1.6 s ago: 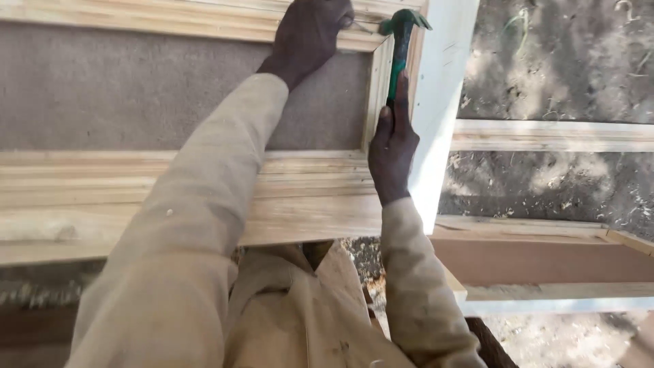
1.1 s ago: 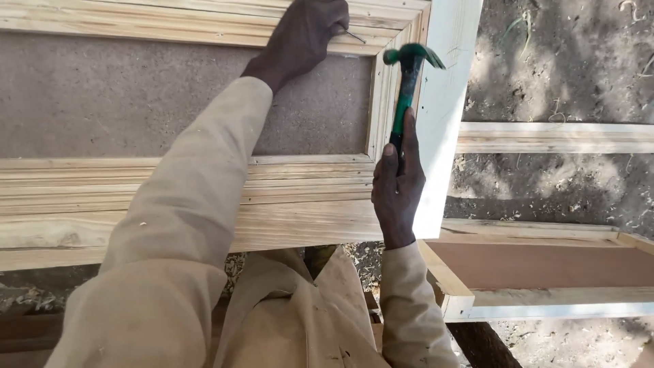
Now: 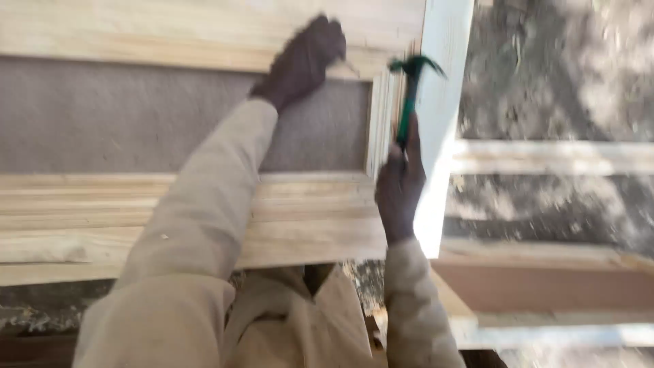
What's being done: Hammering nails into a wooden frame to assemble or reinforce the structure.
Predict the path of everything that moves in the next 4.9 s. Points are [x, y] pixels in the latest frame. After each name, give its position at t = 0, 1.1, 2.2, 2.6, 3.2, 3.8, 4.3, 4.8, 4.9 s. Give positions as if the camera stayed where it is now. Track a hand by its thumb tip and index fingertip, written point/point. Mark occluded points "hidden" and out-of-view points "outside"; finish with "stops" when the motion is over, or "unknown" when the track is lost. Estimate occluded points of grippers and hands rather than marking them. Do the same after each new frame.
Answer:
green and black claw hammer: [409, 104] [404, 115] [405, 143] [396, 144] [271, 44] [289, 65] [269, 50] [259, 37] [266, 25]
long steel nail: [349, 67] [366, 55] [356, 88] [276, 13] [268, 4] [272, 10] outside stops
left hand: [331, 53]/[337, 65] [346, 39]/[355, 47] [352, 71]/[358, 76] outside/[272, 0] outside outside/[265, 0] outside outside outside
right hand: [398, 146]/[411, 117] [369, 158]/[401, 136] [365, 175]/[396, 162] [358, 167]/[391, 159] [256, 93]/[275, 64] [267, 108]/[293, 83] [247, 92]/[278, 68] [245, 87]/[262, 55] [251, 74]/[274, 47]

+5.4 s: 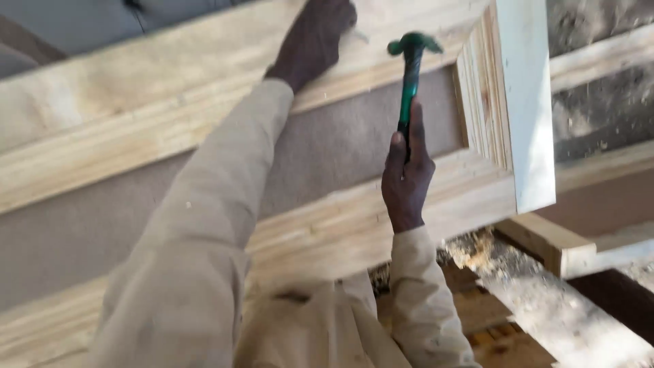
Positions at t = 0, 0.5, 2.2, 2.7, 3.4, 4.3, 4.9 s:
green and black claw hammer: [409, 89] [407, 124] hidden [400, 121] [457, 116] [386, 151] [338, 136]
long steel nail: [359, 36] [361, 66] hidden [358, 71] [354, 64] [312, 94] [304, 99]
left hand: [339, 19]/[345, 31] [354, 54]/[350, 63] [338, 82]/[340, 79] [343, 56]/[344, 65] [342, 54]/[345, 63] [293, 100]/[299, 101] [286, 95]/[289, 105]
right hand: [400, 136]/[417, 103] [397, 164]/[413, 137] [496, 290]/[546, 205] [387, 162]/[405, 132] [391, 162]/[394, 175] [376, 191]/[391, 162] [334, 184]/[344, 155]

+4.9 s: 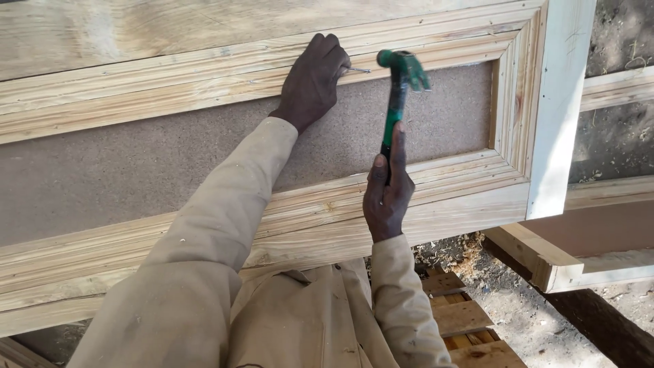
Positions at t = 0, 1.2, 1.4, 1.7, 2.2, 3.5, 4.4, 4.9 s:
green and black claw hammer: [394, 109] [412, 102] [406, 86] [386, 77] [391, 65] [256, 90] [286, 130] [242, 129]
long steel nail: [357, 70] [351, 33] [354, 43] [350, 45] [356, 26] [228, 50] [223, 83] [219, 86]
left hand: [338, 63]/[341, 73] [328, 43]/[333, 48] [329, 45]/[338, 50] [326, 44]/[335, 51] [336, 43]/[344, 19] [211, 51]/[212, 59] [204, 73]/[207, 79] [204, 72]/[202, 86]
right hand: [381, 158]/[396, 130] [397, 152]/[416, 120] [391, 138]/[410, 104] [375, 128]/[392, 95] [383, 121]/[395, 106] [269, 138]/[273, 103] [286, 175]/[299, 136] [257, 171]/[257, 139]

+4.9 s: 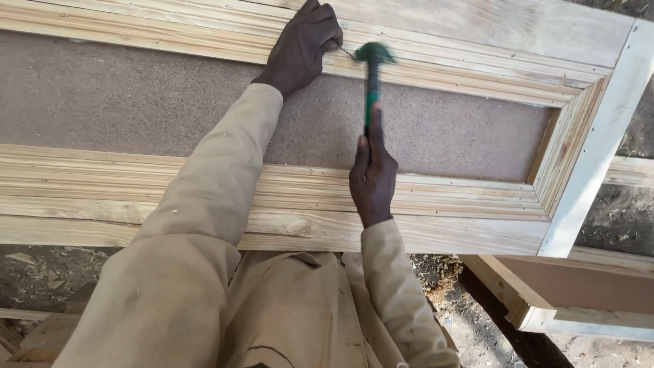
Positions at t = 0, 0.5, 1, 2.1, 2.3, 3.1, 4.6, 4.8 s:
green and black claw hammer: [372, 96] [369, 93] [412, 188] [369, 186] [326, 136] [306, 78] [298, 45] [368, 83]
long steel nail: [346, 52] [342, 50] [346, 71] [306, 55] [301, 55] [308, 32] [284, 12] [281, 9]
left hand: [338, 36]/[332, 48] [322, 50]/[326, 59] [332, 74]/[333, 78] [295, 39]/[291, 45] [299, 42]/[290, 45] [284, 28]/[293, 34] outside outside
right hand: [369, 138]/[383, 108] [359, 146]/[366, 121] [401, 219]/[418, 192] [344, 213]/[369, 194] [302, 176]/[328, 154] [282, 133]/[302, 104] [272, 100]/[305, 72] [288, 132]/[350, 119]

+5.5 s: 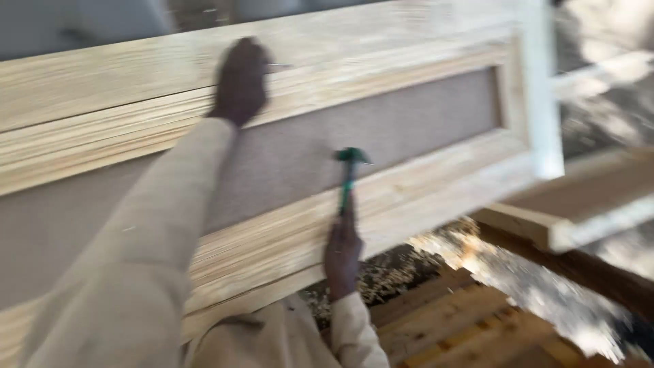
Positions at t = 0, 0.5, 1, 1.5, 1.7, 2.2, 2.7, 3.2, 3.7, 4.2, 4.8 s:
green and black claw hammer: [347, 186] [360, 195] [377, 221] [383, 263] [380, 253] [379, 237] [393, 261] [394, 276] [381, 272] [384, 259] [435, 262]
long steel nail: [279, 68] [299, 120] [317, 165] [333, 205] [341, 202] [342, 203] [347, 221] [351, 238] [351, 236] [345, 215] [392, 215]
left hand: [254, 66]/[262, 62] [278, 118]/[274, 115] [279, 211]/[275, 195] [313, 206]/[323, 202] [317, 203]/[332, 203] [323, 203]/[333, 203] [322, 210]/[334, 204] [336, 236]/[342, 240] [333, 238]/[343, 240] [336, 232]/[334, 219] [377, 212]/[384, 214]
right hand: [338, 215]/[350, 191] [354, 230]/[363, 201] [377, 258]/[382, 237] [378, 298]/[388, 264] [377, 290]/[387, 256] [384, 270]/[390, 242] [387, 292]/[395, 264] [394, 312]/[401, 276] [386, 305]/[391, 277] [384, 299]/[390, 273] [430, 293]/[437, 264]

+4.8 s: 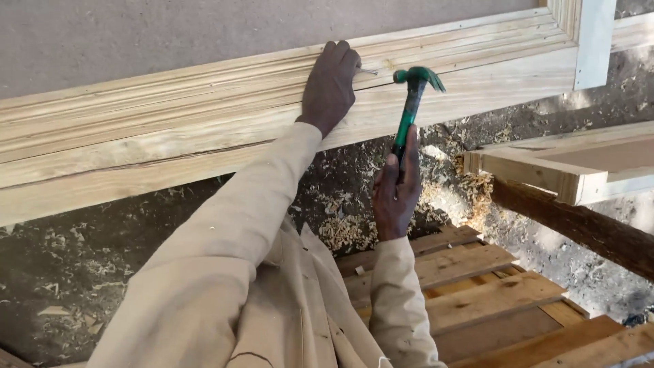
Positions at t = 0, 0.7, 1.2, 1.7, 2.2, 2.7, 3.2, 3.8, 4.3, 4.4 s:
green and black claw hammer: [408, 117] [482, 69] [432, 109] [469, 74] [459, 60] [454, 101] [449, 101] [206, 123] [155, 112] [139, 82]
long steel nail: [367, 72] [368, 63] [397, 49] [426, 35] [423, 34] [415, 60] [312, 68] [167, 81] [145, 83] [154, 82]
left hand: [347, 66]/[355, 67] [339, 69]/[355, 65] [367, 92]/[375, 89] [404, 39]/[412, 39] [403, 36]/[411, 37] [401, 53]/[410, 40] [328, 122]/[335, 93] [153, 88]/[155, 90] [125, 86]/[134, 93] [127, 91]/[135, 94]
right hand: [394, 155]/[411, 126] [444, 139]/[474, 113] [419, 141]/[438, 119] [450, 116]/[467, 93] [449, 100]/[464, 76] [443, 123]/[459, 99] [428, 136]/[452, 113] [212, 176]/[220, 140] [170, 163]/[178, 129] [158, 162]/[163, 124]

